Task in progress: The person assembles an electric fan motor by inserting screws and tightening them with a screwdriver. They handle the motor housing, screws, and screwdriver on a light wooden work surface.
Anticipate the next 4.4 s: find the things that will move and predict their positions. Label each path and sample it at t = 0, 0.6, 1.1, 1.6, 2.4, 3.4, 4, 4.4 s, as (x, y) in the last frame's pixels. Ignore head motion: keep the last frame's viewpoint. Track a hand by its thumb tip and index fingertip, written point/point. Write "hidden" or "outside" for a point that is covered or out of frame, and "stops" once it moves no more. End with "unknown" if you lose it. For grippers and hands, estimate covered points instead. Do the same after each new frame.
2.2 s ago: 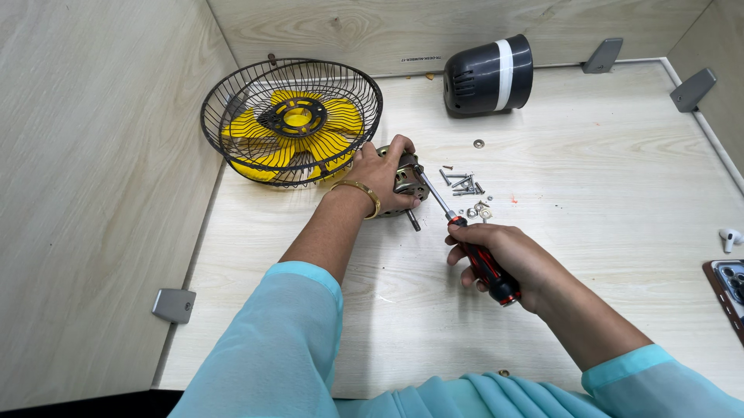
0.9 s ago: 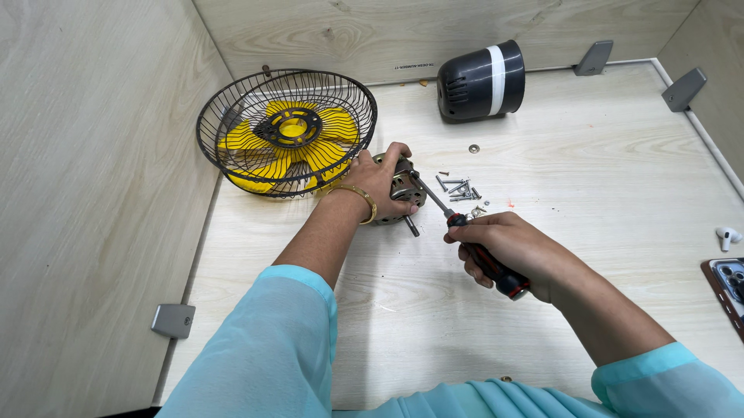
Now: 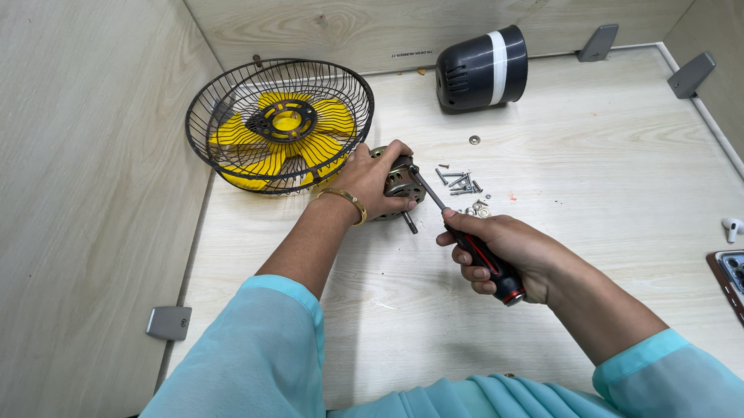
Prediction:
right hand: (448, 211)/(443, 245) (456, 208)/(451, 236) (461, 230)/(451, 245) (454, 215)/(455, 248) (462, 211)/(458, 237) (448, 218)/(453, 251) (451, 214)/(448, 243) (456, 213)/(458, 243)

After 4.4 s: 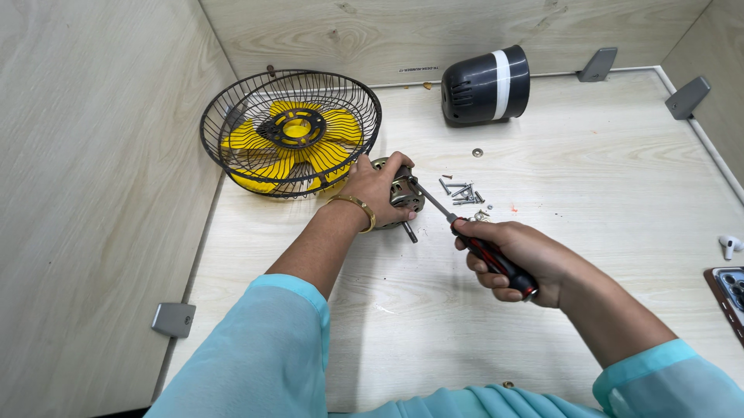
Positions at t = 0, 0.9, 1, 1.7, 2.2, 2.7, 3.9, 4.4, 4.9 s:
metal fan motor: (400, 193) (407, 199) (413, 200) (398, 217) (401, 213) (407, 210) (409, 220) (411, 222) (409, 216)
red and black screwdriver: (471, 237) (539, 200) stops
long silver screw: hidden hidden hidden hidden hidden (455, 191) (421, 217) stops
left hand: (415, 223)/(410, 168) (420, 225)/(388, 175) (426, 225)/(391, 174) (401, 270)/(370, 183) (416, 252)/(382, 177) (442, 220)/(407, 173) (414, 256)/(419, 195) (412, 252)/(415, 202) (412, 251)/(413, 192)
right hand: (460, 220)/(461, 249) (527, 216)/(552, 210) (524, 208)/(556, 194) (418, 250)/(421, 196) (477, 214)/(477, 207) (442, 198)/(457, 190) (423, 225)/(419, 224) (412, 221)/(422, 219) (421, 226)/(421, 211)

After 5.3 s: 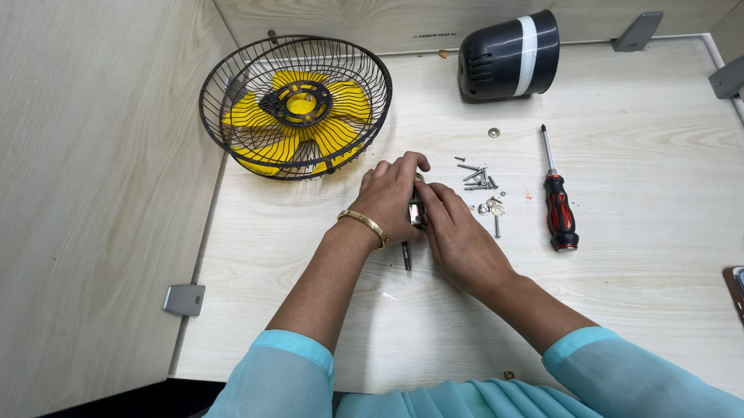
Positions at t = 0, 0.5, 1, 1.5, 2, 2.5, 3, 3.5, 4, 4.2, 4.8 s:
metal fan motor: (414, 207) (413, 204) (407, 185) (395, 190) (398, 189) (396, 190) (400, 179) (403, 176) (403, 186) (406, 185) (403, 180)
small silver nut: (503, 194) (503, 194) (503, 194) (503, 194) (503, 194) hidden hidden hidden (466, 173) (449, 187) hidden
left hand: (418, 246)/(428, 172) (414, 247)/(427, 166) (405, 231)/(402, 172) (402, 222)/(387, 217) (410, 223)/(386, 212) (413, 207)/(382, 204) (415, 201)/(386, 198) (420, 197)/(388, 194) (420, 204)/(377, 181) (422, 205)/(377, 179) (418, 202)/(367, 177)
right hand: (426, 221)/(420, 181) (420, 213)/(425, 178) (402, 209)/(421, 164) (399, 215)/(422, 168) (389, 213)/(429, 164) (499, 191)/(503, 183) (501, 186)/(513, 191) (509, 172)/(520, 181) (467, 171)/(467, 177) (450, 187)/(453, 193) (424, 196)/(430, 204)

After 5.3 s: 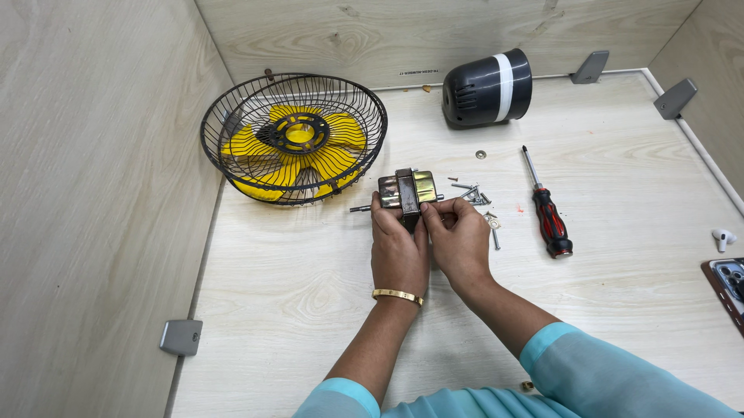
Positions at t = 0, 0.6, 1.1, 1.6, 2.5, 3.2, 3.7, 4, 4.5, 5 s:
left hand: (422, 216)/(382, 201) (421, 218)/(391, 211) (422, 220)/(376, 197) (423, 221)/(373, 200) (420, 220)/(369, 194) (420, 220)/(383, 201) (419, 221)/(374, 195) (419, 222)/(392, 212) stops
right hand: (426, 208)/(429, 214) (419, 205)/(444, 200) (417, 196)/(434, 167) (419, 223)/(403, 191) (420, 218)/(412, 186) (419, 216)/(415, 190) (418, 217)/(415, 190) (417, 220)/(417, 191) stops

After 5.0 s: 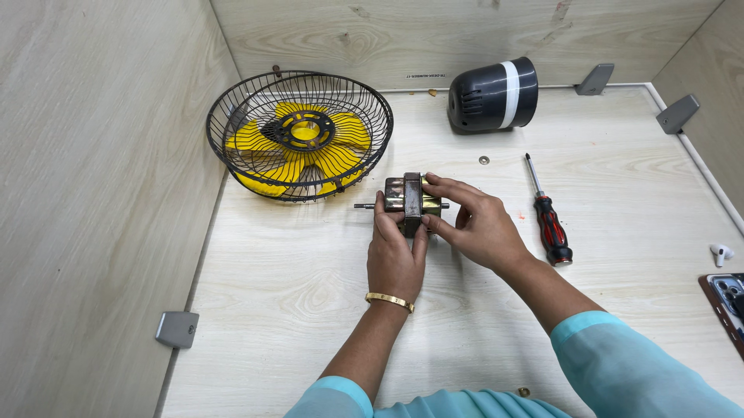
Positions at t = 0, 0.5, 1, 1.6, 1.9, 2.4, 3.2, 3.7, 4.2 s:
left hand: (425, 222)/(395, 211) (426, 222)/(394, 208) (425, 223)/(398, 212) (423, 228)/(382, 201) (423, 228)/(378, 197) stops

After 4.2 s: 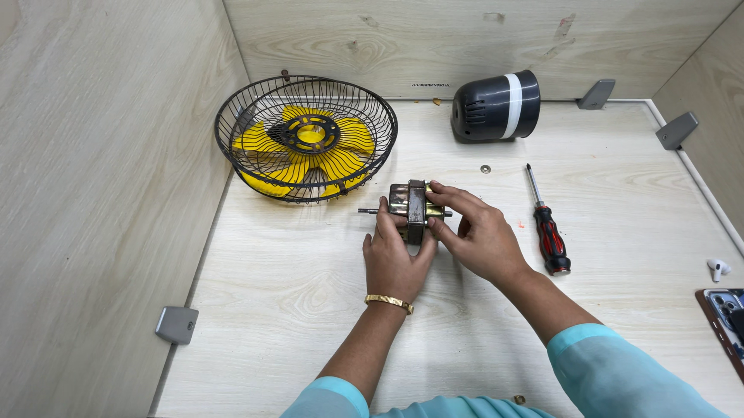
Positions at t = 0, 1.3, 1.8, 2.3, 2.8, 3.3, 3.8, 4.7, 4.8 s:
metal fan motor: (416, 210) (414, 210) (417, 211) (417, 211) (417, 212) (422, 213) (425, 206) (430, 222) (432, 219)
left hand: (431, 234)/(380, 202) (427, 229)/(381, 200) (428, 232)/(382, 199) (427, 233)/(385, 199) (428, 236)/(383, 203) (441, 254)/(416, 230) (450, 276)/(421, 241) (456, 249)/(427, 180) (455, 243)/(426, 176)
right hand: (428, 225)/(426, 201) (424, 227)/(426, 202) (425, 231)/(428, 201) (429, 219)/(429, 202) (430, 211)/(429, 201) (416, 238)/(431, 196) (440, 237)/(423, 199) (528, 233)/(562, 213) (540, 232)/(565, 214)

